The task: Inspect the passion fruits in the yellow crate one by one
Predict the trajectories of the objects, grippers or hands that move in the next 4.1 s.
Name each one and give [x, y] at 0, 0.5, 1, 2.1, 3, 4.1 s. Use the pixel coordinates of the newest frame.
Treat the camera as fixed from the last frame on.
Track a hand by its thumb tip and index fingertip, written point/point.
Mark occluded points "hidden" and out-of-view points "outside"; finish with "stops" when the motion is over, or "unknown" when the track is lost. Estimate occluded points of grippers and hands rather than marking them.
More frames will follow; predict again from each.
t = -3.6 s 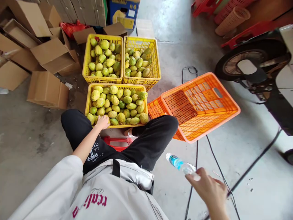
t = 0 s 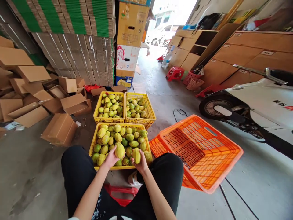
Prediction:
yellow-green passion fruit: [119, 150] [116, 155] [117, 156] [116, 154] [115, 155] [114, 152]
left hand: [117, 145]/[119, 144] [116, 148]/[119, 149] [118, 151]/[119, 151] [116, 149]/[117, 148] [114, 148]/[118, 148] [112, 146]/[114, 145]

